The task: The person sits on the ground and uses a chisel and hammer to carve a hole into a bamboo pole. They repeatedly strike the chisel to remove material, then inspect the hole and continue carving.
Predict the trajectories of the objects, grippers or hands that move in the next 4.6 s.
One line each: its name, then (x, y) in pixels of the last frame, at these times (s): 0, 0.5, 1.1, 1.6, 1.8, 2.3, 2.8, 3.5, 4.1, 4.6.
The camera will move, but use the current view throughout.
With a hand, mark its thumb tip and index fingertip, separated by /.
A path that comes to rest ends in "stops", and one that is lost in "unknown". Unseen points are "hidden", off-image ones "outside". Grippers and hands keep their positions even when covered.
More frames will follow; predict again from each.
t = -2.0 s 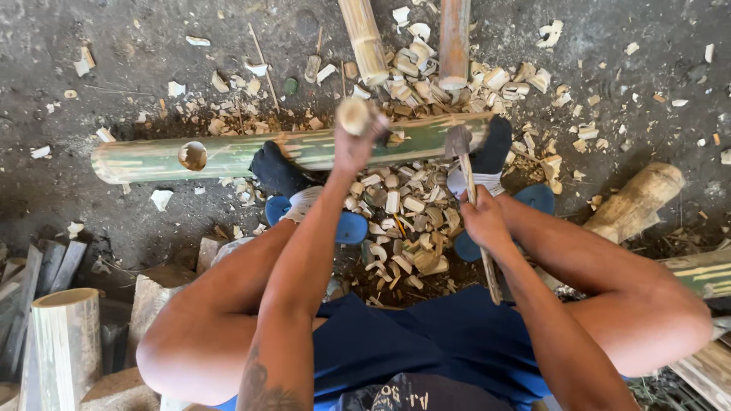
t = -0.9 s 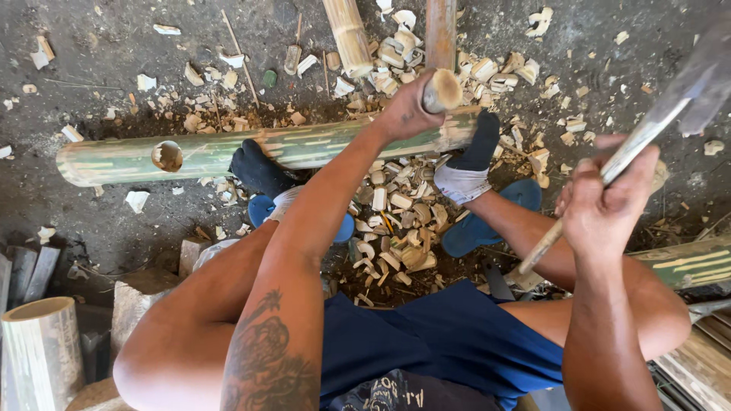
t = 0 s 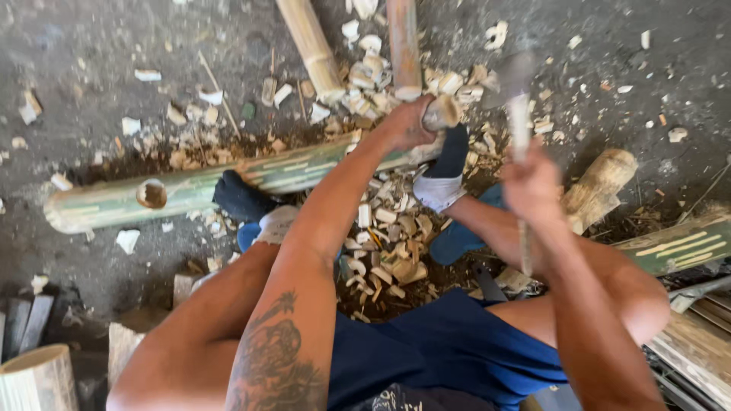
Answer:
claw hammer with wooden handle: (520, 135) (488, 151) (473, 146) (465, 164) (471, 170) (478, 159) (497, 148) (524, 113) (600, 73) (490, 120)
chisel with wooden handle: (432, 118) (427, 113) (417, 121) (401, 139) (327, 101) (369, 95) (369, 92) (411, 106) (414, 106) (408, 113)
left hand: (437, 139)/(438, 102) (431, 139)/(425, 91) (423, 142)/(424, 101) (412, 160)/(412, 121) (352, 91)/(333, 79) (394, 91)/(373, 67) (401, 94)/(378, 70) (429, 130)/(419, 94) (432, 133)/(417, 88) (418, 136)/(415, 101)
right hand: (514, 171)/(513, 158) (485, 181)/(488, 170) (479, 170)/(482, 161) (462, 183)/(468, 179) (467, 195)/(467, 190) (472, 183)/(475, 178) (483, 176)/(483, 169) (520, 141)/(522, 122) (554, 106)/(562, 91) (479, 153)/(480, 142)

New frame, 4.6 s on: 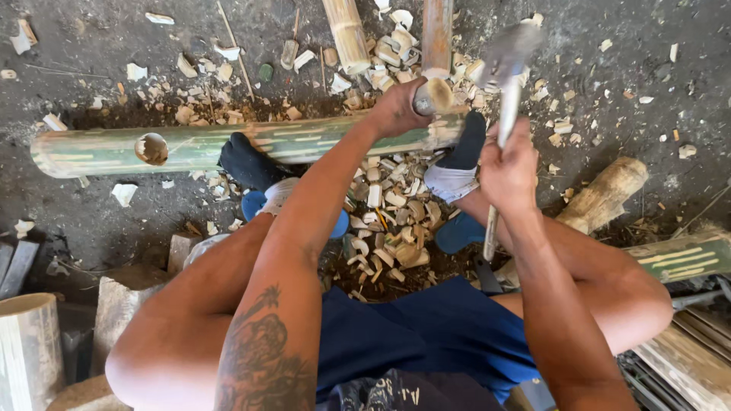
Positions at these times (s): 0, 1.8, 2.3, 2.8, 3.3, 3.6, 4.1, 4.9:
claw hammer with wooden handle: (507, 116) (595, 140) (627, 116) (503, 146) (454, 151) (439, 143) (464, 52) outside
chisel with wooden handle: (423, 103) (434, 124) (434, 123) (428, 135) (325, 74) (350, 72) (355, 69) (373, 70)
left hand: (431, 127)/(430, 91) (438, 145)/(445, 106) (432, 143)/(437, 98) (423, 151)/(432, 111) (352, 66)/(326, 51) (364, 59)/(352, 43) (373, 64)/(364, 41) (385, 81)/(380, 50)
right hand: (492, 148)/(494, 138) (572, 161)/(574, 150) (576, 153)/(582, 136) (481, 178)/(486, 169) (450, 177)/(451, 169) (436, 165)/(439, 154) (457, 75)/(459, 59) (452, 31)/(462, 12)

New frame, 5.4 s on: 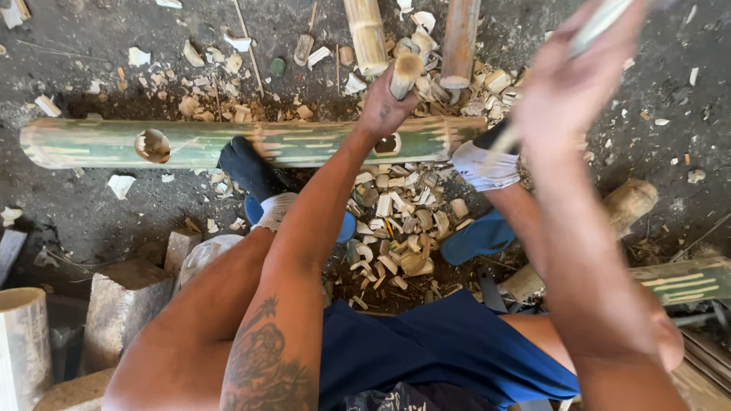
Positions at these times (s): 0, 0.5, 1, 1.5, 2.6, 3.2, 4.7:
claw hammer with wooden handle: (596, 25) (475, 129) (542, 97) (556, 62) (469, 145) (488, 139) (434, 148)
chisel with wooden handle: (401, 85) (426, 114) (411, 86) (404, 94) (403, 121) (416, 105) (385, 135)
left hand: (411, 97)/(410, 73) (450, 121)/(448, 92) (425, 97)/(421, 57) (418, 107)/(417, 69) (416, 124)/(416, 107) (446, 121)/(427, 84) (406, 138)/(388, 114)
right hand: (524, 65)/(536, 37) (469, 148)/(474, 138) (528, 126)/(527, 113) (541, 105)/(546, 82) (464, 165)/(467, 153) (482, 161)/(484, 154) (456, 186)/(466, 167)

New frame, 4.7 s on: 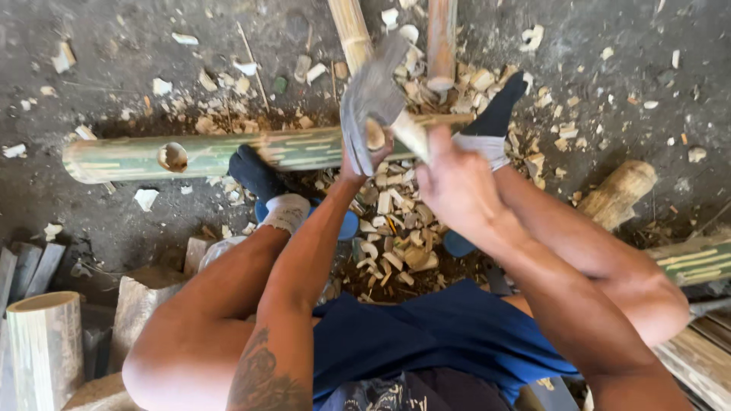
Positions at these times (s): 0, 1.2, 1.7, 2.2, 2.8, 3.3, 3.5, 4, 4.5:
claw hammer with wooden handle: (411, 135) (441, 127) (409, 107) (391, 117) (427, 148) (450, 126) (452, 117) (413, 69) (417, 63)
chisel with wooden handle: (373, 136) (359, 120) (355, 137) (360, 145) (376, 131) (363, 70) (369, 74) (384, 80) (390, 75)
left hand: (393, 137)/(375, 116) (383, 116)/(364, 103) (384, 138)/(366, 122) (384, 143)/(370, 131) (387, 145)/(380, 119) (382, 59)/(364, 44) (385, 67)/(368, 47) (404, 73)/(386, 55) (413, 80)/(391, 49)
right hand: (435, 168)/(441, 149) (444, 153)/(447, 144) (436, 145)/(435, 129) (424, 150)/(422, 136) (433, 168)/(436, 153) (451, 148)/(449, 142) (453, 137)/(449, 130) (439, 85)/(440, 59) (441, 83)/(436, 75)

